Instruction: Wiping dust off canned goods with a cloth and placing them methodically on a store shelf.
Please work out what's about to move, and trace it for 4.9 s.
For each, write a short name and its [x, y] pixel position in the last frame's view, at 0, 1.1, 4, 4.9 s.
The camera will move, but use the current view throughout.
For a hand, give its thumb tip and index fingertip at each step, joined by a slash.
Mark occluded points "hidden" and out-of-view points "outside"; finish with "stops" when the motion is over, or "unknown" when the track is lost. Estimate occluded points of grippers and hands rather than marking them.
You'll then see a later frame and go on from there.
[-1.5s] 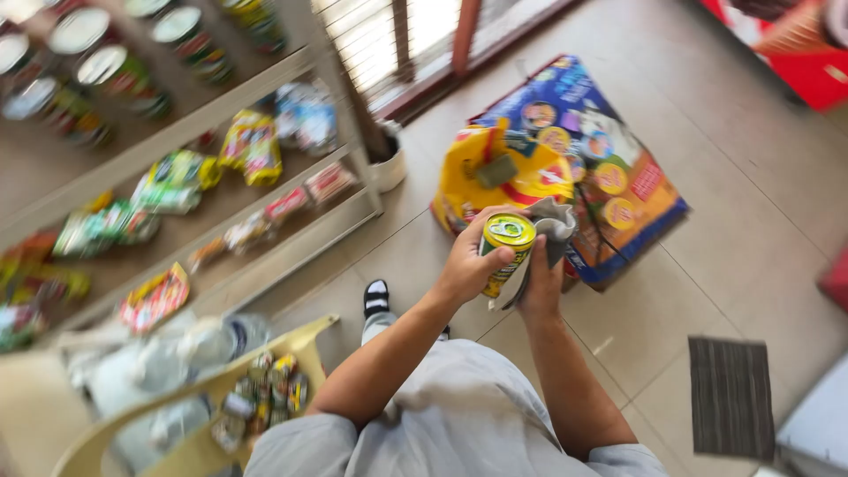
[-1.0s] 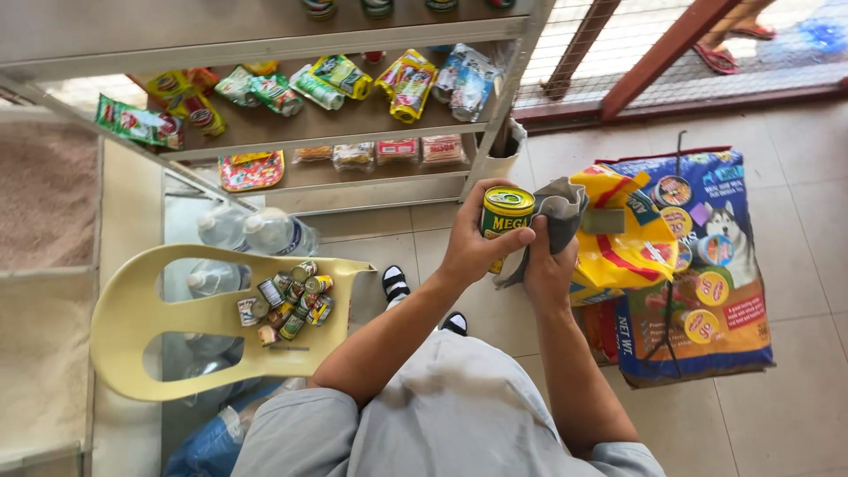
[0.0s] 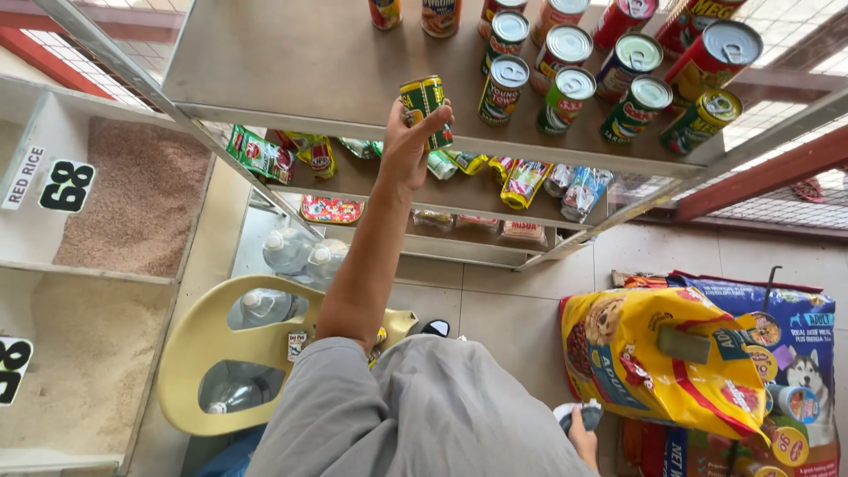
yellow and green Mega sardines can: [425, 111] [426, 41] hidden [426, 39]
grey and white cloth: [575, 416] [619, 475] [540, 412] [551, 423]
green Lucky 7 sardines can: hidden hidden [332, 318] [435, 321]
left hand: [444, 113]/[431, 95] [428, 63]/[404, 22] [339, 328]/[322, 309] [433, 319]/[450, 306]
right hand: [578, 406]/[576, 426] [624, 462]/outside [528, 410]/[536, 408] [548, 411]/[551, 413]

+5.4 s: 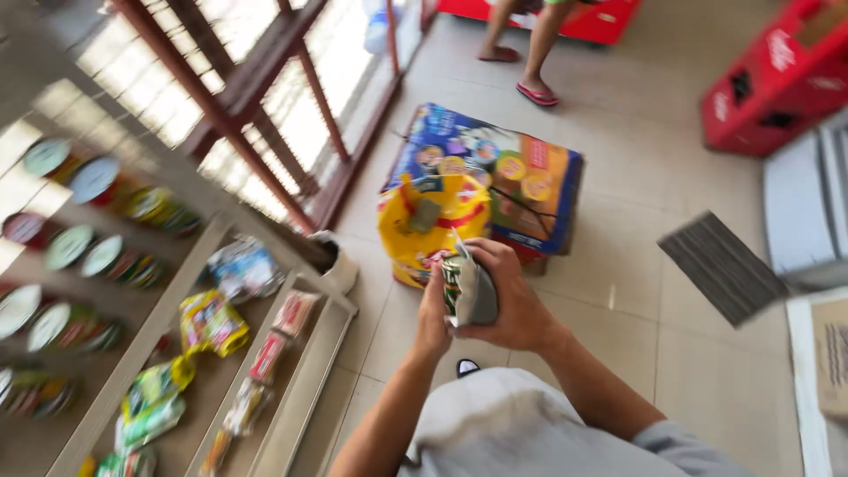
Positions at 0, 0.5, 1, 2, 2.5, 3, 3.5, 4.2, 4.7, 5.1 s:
grey and white cloth: [474, 289] [575, 240] [553, 226] [557, 220] [555, 231] [566, 220] [601, 238] [576, 244] [568, 240] [595, 231]
green Lucky 7 sardines can: [453, 284] [541, 246] [520, 237] [525, 232] [522, 246] [522, 245] [549, 252] [524, 273] [538, 262] [562, 251]
left hand: [435, 273]/[443, 256] [522, 219]/[542, 216] [526, 215]/[538, 214] [536, 203]/[539, 210] [534, 191]/[554, 230] [532, 204]/[545, 217] [556, 218]/[576, 229] [541, 241]/[545, 244] [540, 215]/[562, 232] [563, 217]/[570, 223]
right hand: [449, 337]/[465, 249] [531, 281]/[588, 203] [509, 251]/[570, 200] [516, 234]/[569, 191] [533, 230]/[561, 209] [545, 217]/[567, 203] [578, 222]/[597, 228] [551, 241]/[575, 229] [536, 262]/[571, 205] [548, 270]/[592, 201]

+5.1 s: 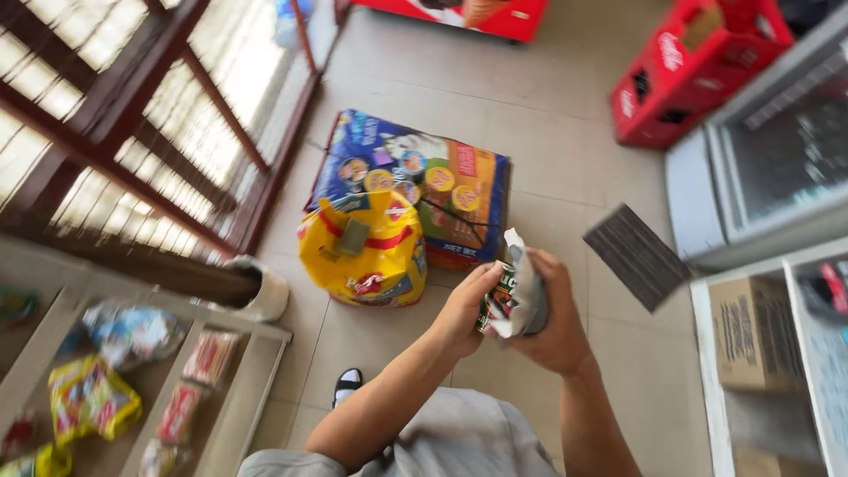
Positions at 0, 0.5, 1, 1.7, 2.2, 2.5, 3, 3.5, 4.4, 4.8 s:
grey and white cloth: [525, 289] [461, 279] [390, 300] [305, 451] outside outside [309, 418] [347, 319] [293, 451] outside
green Lucky 7 sardines can: [498, 298] [449, 304] [387, 348] [287, 444] outside outside [274, 420] [329, 347] [267, 462] outside
left hand: [498, 264]/[507, 267] [428, 280]/[431, 273] [319, 356]/[357, 304] [365, 472]/[275, 397] outside/[216, 473] outside/[203, 470] [312, 401]/[266, 384] [365, 336]/[313, 315] [300, 426]/[238, 429] outside
right hand: [480, 329]/[521, 257] [444, 305]/[442, 261] [366, 327]/[379, 297] outside/[267, 440] outside outside [324, 460]/[286, 432] [373, 366]/[319, 325] [348, 476]/[287, 466] outside

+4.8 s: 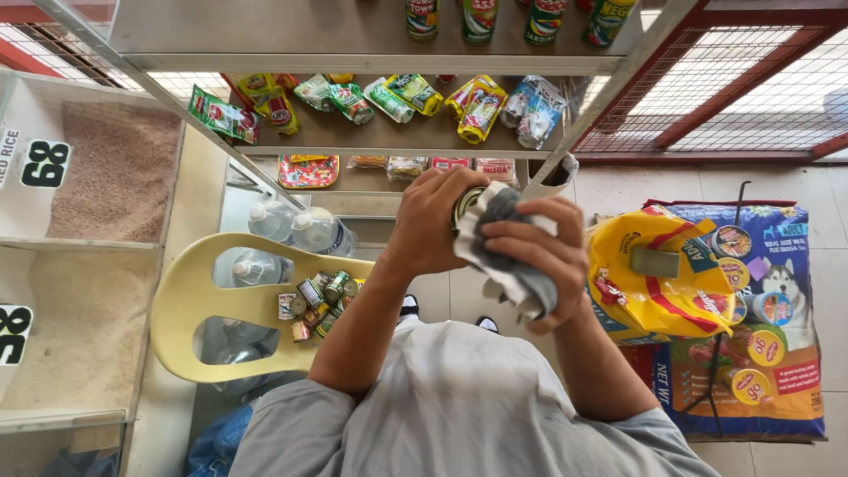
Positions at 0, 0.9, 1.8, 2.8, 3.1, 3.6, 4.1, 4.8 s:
grey and white cloth: [507, 252] [509, 233] [642, 272] [578, 235] [497, 211] [479, 197] [494, 180] [573, 208]
green Lucky 7 sardines can: [470, 209] [449, 189] [593, 206] [493, 202] [464, 184] [439, 166] [465, 149] [534, 184]
left hand: [492, 237]/[495, 184] [459, 168]/[453, 165] [568, 172]/[584, 178] [469, 177]/[475, 187] [463, 162]/[456, 158] [477, 184]/[449, 134] [448, 121]/[451, 117] [510, 147]/[531, 163]
right hand: [530, 331]/[482, 244] [516, 258]/[508, 193] [632, 295]/[623, 235] [588, 247]/[561, 211] [473, 216]/[498, 170] [492, 139]/[462, 133] [498, 161]/[505, 134] [529, 217]/[566, 149]

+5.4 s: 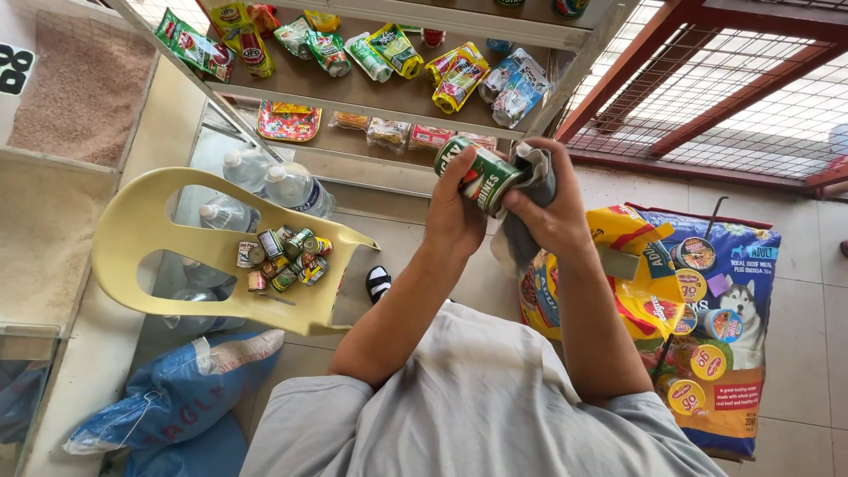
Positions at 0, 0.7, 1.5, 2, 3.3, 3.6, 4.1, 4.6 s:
grey and white cloth: [527, 205] [492, 193] [378, 118] [338, 128] [454, 225] [514, 309] [533, 280] [543, 273]
green Lucky 7 sardines can: [478, 175] [471, 184] [388, 129] [357, 127] outside outside outside outside
left hand: [472, 148]/[483, 149] [495, 194]/[485, 146] [381, 118]/[372, 80] [350, 117]/[346, 74] outside outside outside outside
right hand: [503, 200]/[523, 143] [467, 189]/[477, 162] [364, 127]/[349, 95] [331, 139]/[311, 108] [471, 196]/[480, 180] [524, 292]/[525, 303] [533, 273]/[537, 285] [543, 264]/[542, 276]

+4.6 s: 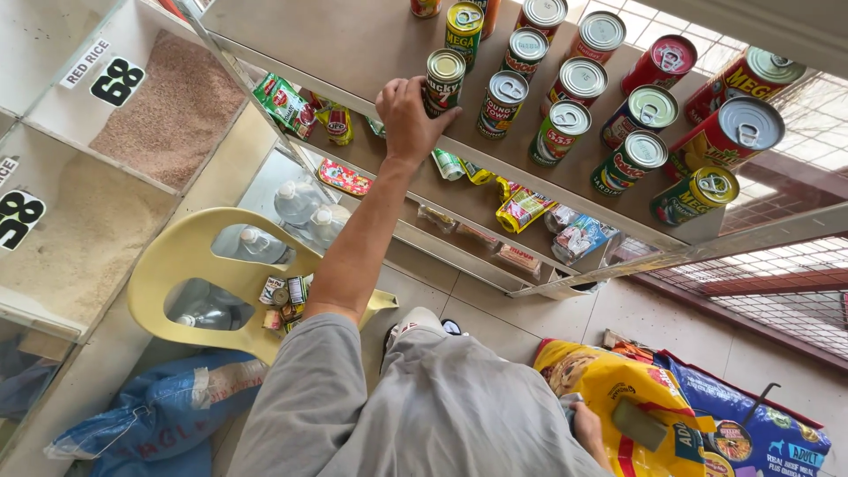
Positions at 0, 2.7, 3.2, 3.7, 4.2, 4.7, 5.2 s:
grey and white cloth: [571, 411] hidden [512, 402] [556, 424] [577, 390] [568, 323] [606, 319]
green Lucky 7 sardines can: [443, 82] hidden [515, 53] stops
green sardines can: hidden [297, 294] [378, 348] [533, 438] [577, 380] [567, 347] [558, 314]
left hand: [456, 111]/[428, 83] [316, 291]/[309, 284] [383, 308]/[414, 321] [542, 377]/[560, 377] [564, 345]/[586, 335] [565, 291]/[579, 277] [596, 274]/[614, 275]

